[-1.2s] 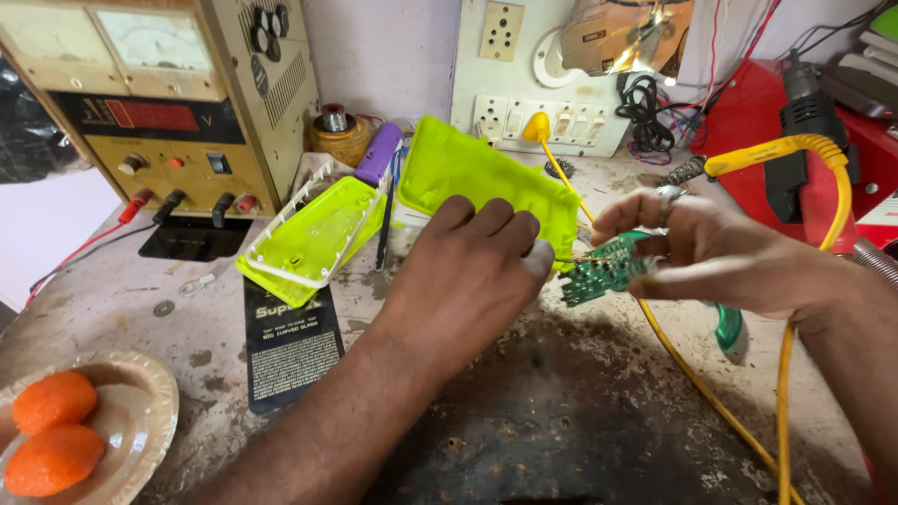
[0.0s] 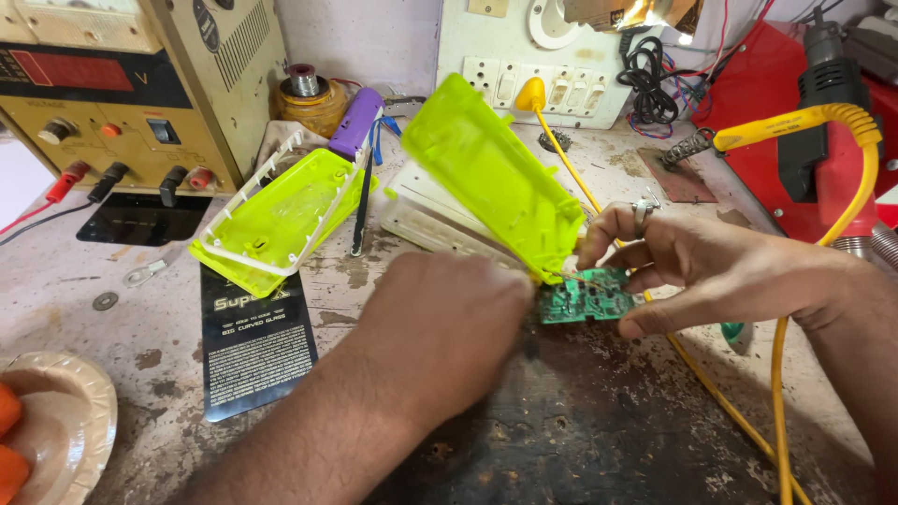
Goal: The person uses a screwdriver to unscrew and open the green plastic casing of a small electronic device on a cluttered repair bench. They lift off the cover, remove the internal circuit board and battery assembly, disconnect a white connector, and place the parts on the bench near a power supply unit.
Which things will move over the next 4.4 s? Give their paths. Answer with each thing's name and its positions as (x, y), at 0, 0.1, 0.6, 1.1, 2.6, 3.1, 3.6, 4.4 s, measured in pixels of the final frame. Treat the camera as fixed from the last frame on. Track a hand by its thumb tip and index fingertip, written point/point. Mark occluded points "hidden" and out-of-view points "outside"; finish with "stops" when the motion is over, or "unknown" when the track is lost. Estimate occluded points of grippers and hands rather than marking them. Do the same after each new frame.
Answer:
green plastic casing with white panel: (488, 182) (499, 188) (518, 185) (502, 168) stops
green circuit board: (586, 296) (590, 305) (579, 301) (578, 290) (541, 305) stops
left hand: (497, 321)/(494, 320) (479, 323)/(476, 304) (516, 208)/(455, 198) (505, 224)/(490, 212) (383, 155)/(376, 136) (418, 159)/(409, 161) (433, 173)/(421, 174) (442, 178)/(429, 177)
right hand: (632, 335)/(583, 266) (628, 346)/(593, 276) (634, 293)/(601, 275) (615, 305)/(584, 269) (483, 103)/(485, 93) (444, 107)/(475, 85) (440, 110)/(473, 82) (449, 115)/(475, 87)

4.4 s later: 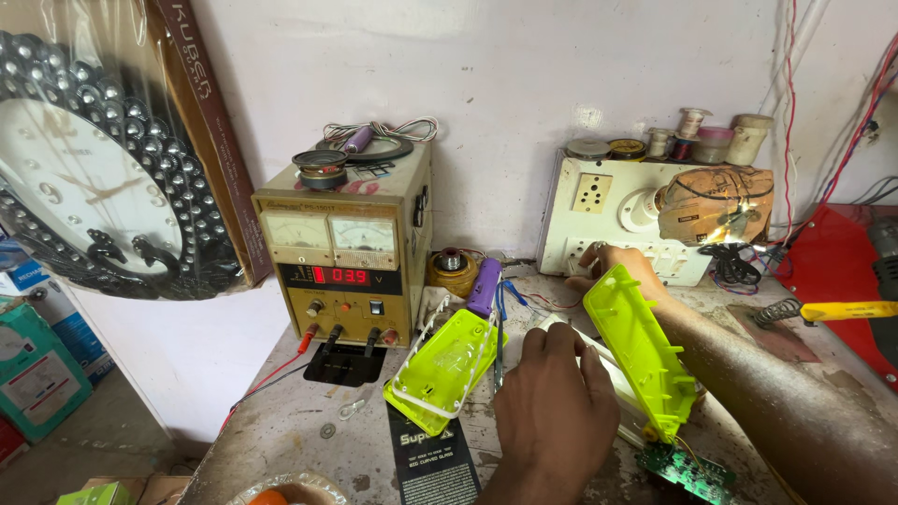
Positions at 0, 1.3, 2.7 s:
right hand: (565, 284)/(583, 260) (562, 276)/(595, 271) (557, 275)/(598, 277)

